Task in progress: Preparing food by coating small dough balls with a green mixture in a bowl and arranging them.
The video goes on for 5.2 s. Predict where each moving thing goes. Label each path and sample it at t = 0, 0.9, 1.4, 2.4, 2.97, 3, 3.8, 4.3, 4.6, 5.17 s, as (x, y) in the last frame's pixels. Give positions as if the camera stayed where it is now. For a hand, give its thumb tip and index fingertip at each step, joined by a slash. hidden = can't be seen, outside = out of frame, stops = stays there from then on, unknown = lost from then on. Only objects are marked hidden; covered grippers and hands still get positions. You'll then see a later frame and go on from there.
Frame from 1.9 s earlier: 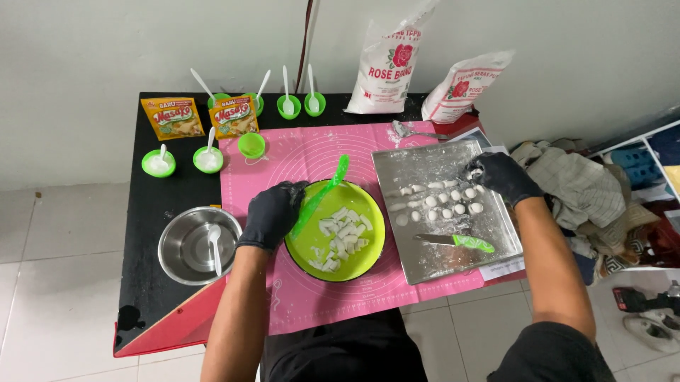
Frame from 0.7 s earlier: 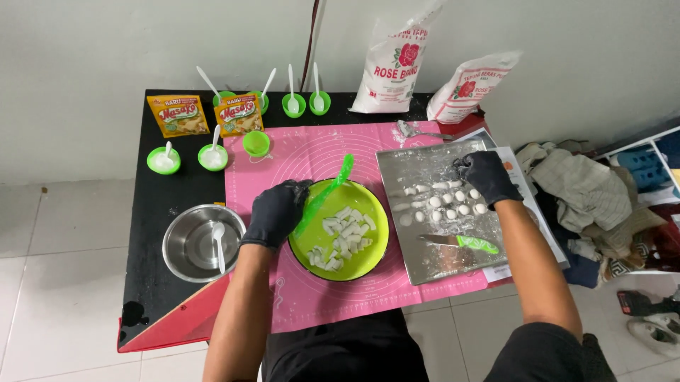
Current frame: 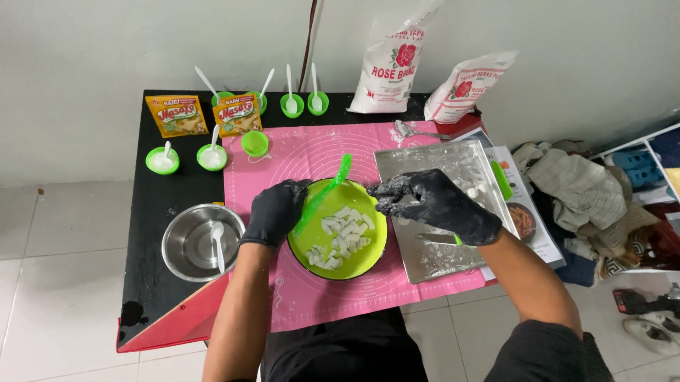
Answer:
small white dough piece: (407, 190) (406, 190) hidden hidden (379, 192) (372, 202) hidden hidden hidden hidden
small white dough piece: hidden hidden hidden hidden hidden hidden (418, 189) (363, 224) hidden hidden
right hand: (377, 213)/(374, 198) (398, 197)/(395, 183) (389, 180)/(388, 172) (401, 198)/(399, 188) (377, 191)/(374, 185) (374, 199)/(368, 193) (416, 193)/(418, 185) (377, 217)/(371, 207) (417, 187)/(418, 173) (434, 187)/(441, 181)

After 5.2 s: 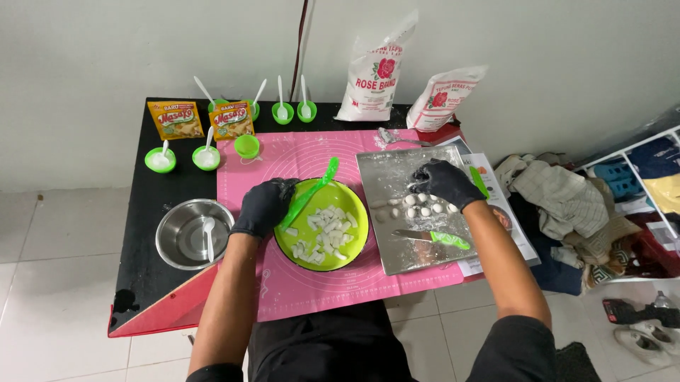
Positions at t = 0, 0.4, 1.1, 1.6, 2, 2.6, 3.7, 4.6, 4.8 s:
small white dough piece: (421, 177) (415, 181) (417, 180) (424, 159) (329, 219) hidden hidden hidden hidden
left hand: (294, 187)/(291, 188) (295, 188)/(290, 189) (293, 188)/(294, 187) (292, 190)/(291, 190) (292, 188)/(293, 188) (287, 185)/(290, 189) (249, 199)/(247, 183) (339, 189)/(338, 176) (336, 197)/(337, 182)
right hand: (412, 187)/(419, 182) (415, 185)/(416, 178) (418, 184)/(418, 176) (418, 157)/(420, 148) (345, 210)/(342, 195) (323, 216)/(316, 202) (326, 223)/(329, 205) (353, 193)/(351, 183) (367, 209)/(363, 196)

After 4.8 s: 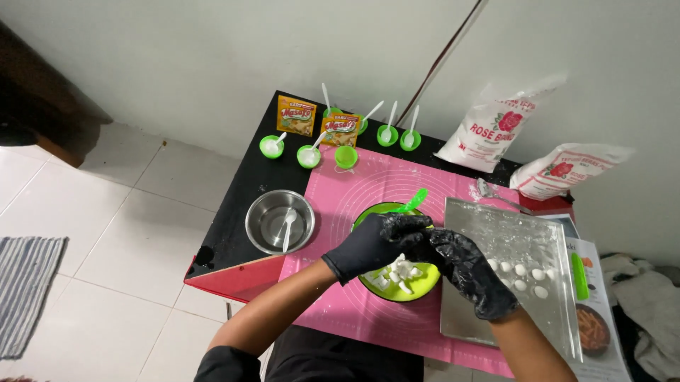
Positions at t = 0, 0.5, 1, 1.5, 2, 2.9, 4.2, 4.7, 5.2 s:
left hand: (425, 236)/(430, 221) (399, 249)/(399, 238) (390, 256)/(396, 240) stops
right hand: (443, 256)/(442, 241) (390, 167)/(387, 157) (327, 138)/(322, 131) (329, 135)/(323, 132) (332, 134)/(323, 134) stops

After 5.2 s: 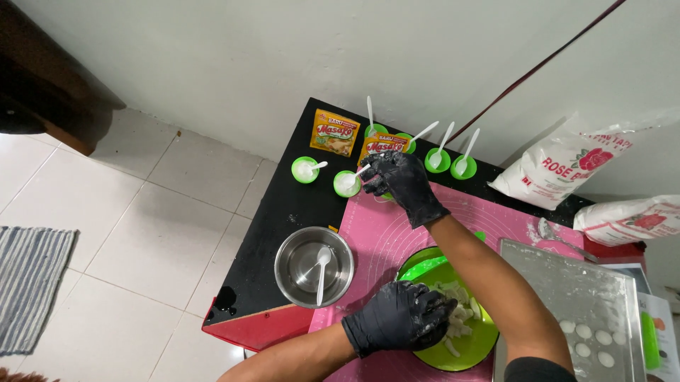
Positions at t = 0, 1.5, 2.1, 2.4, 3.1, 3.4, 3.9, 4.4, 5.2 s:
white plastic spoon: (359, 172) (405, 177) (362, 170) (358, 174) (358, 173) (363, 169) (403, 176) (350, 176) (351, 171)
right hand: (376, 163)/(362, 163) (420, 182)/(412, 167) (375, 166)/(367, 157) (370, 170)/(364, 160) (373, 166)/(363, 164) (382, 160)/(370, 157) (415, 179)/(409, 164) (353, 170)/(347, 162) (408, 161)/(403, 156)

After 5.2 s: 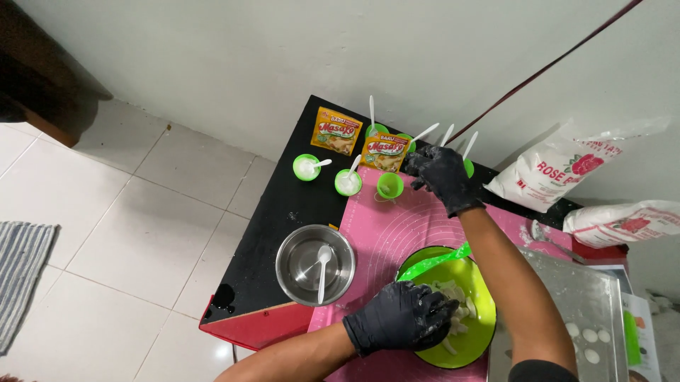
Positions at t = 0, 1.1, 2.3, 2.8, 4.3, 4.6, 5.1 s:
orange Masako seasoning packet: (385, 151) (389, 151) (436, 186) (433, 184) (413, 164) (413, 165) (412, 169)
left hand: (449, 322)/(456, 306) (448, 321)/(455, 305) (419, 173)/(417, 162) (409, 165)/(409, 161) (386, 159)/(385, 149) (387, 160)/(385, 150) (388, 165)/(388, 153)
right hand: (409, 162)/(404, 156) (407, 161)/(408, 166) (438, 184)/(447, 170) (446, 173)/(447, 160) (409, 179)/(413, 181) stops

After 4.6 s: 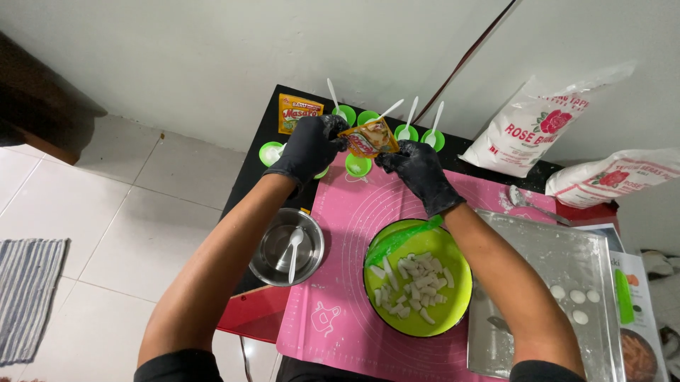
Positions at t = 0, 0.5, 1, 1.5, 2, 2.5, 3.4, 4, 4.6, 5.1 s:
orange Masako seasoning packet: (369, 139) (368, 143) (367, 143) (367, 144) (368, 142) (367, 144) (368, 143) (369, 143) (370, 144) (393, 147)
left hand: (349, 138)/(347, 129) (351, 143)/(351, 132) (348, 142)/(348, 132) (348, 143)/(347, 138) (348, 143)/(349, 134) (347, 145)/(348, 135) (348, 142)/(349, 133) (348, 142)/(350, 132) (350, 142)/(351, 134) (376, 135)/(376, 126)

